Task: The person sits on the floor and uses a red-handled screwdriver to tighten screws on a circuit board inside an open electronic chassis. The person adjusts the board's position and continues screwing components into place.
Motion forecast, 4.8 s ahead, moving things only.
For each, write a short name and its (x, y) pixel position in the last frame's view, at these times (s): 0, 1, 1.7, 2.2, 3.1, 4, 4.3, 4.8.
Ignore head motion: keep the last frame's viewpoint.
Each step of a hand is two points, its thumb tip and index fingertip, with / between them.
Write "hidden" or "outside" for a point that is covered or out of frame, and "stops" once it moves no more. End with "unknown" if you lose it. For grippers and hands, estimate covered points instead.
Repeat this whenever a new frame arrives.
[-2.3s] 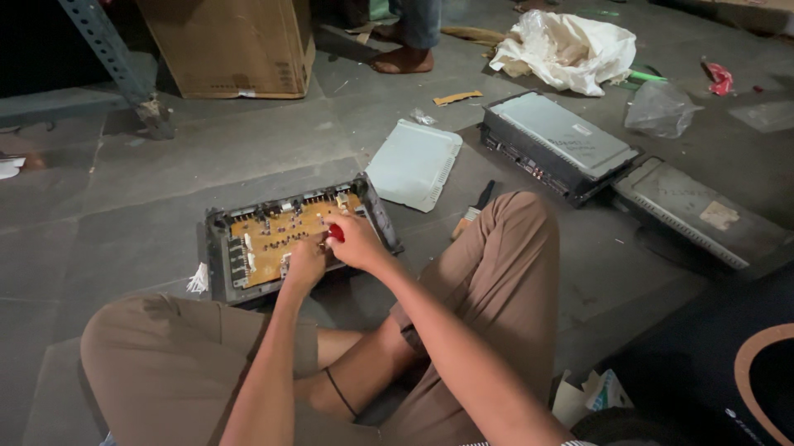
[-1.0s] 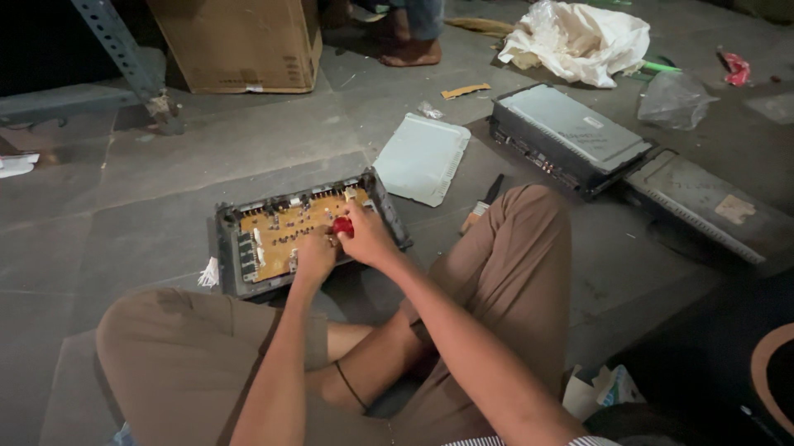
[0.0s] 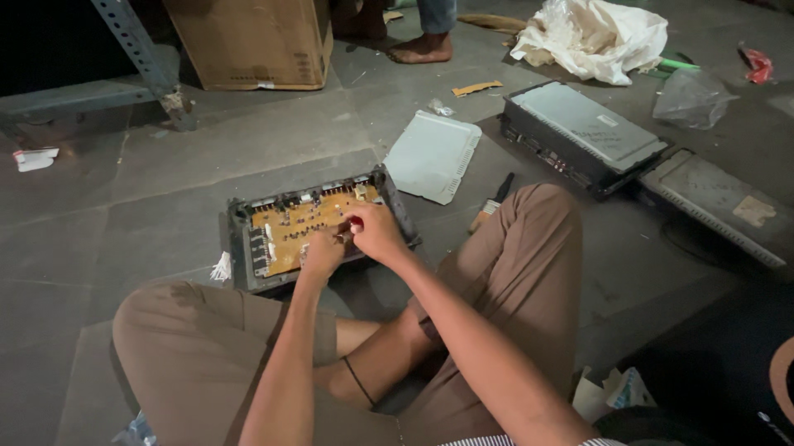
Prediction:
red-handled screwdriver: (355, 223) (354, 224) (356, 222) (354, 225) (367, 222) (361, 217) (359, 220) (326, 210)
left hand: (351, 236)/(351, 232) (352, 235)/(347, 228) (351, 235)/(352, 229) (353, 237)/(349, 229) (351, 236)/(347, 229) (276, 217)/(287, 225) (277, 219)/(290, 227) (283, 221)/(293, 228)
right hand: (352, 225)/(345, 216) (352, 225)/(347, 215) (352, 224)/(349, 215) (355, 226)/(343, 217) (363, 213)/(364, 205) (365, 236)/(365, 239) (360, 239)/(358, 237) (318, 219)/(313, 201)

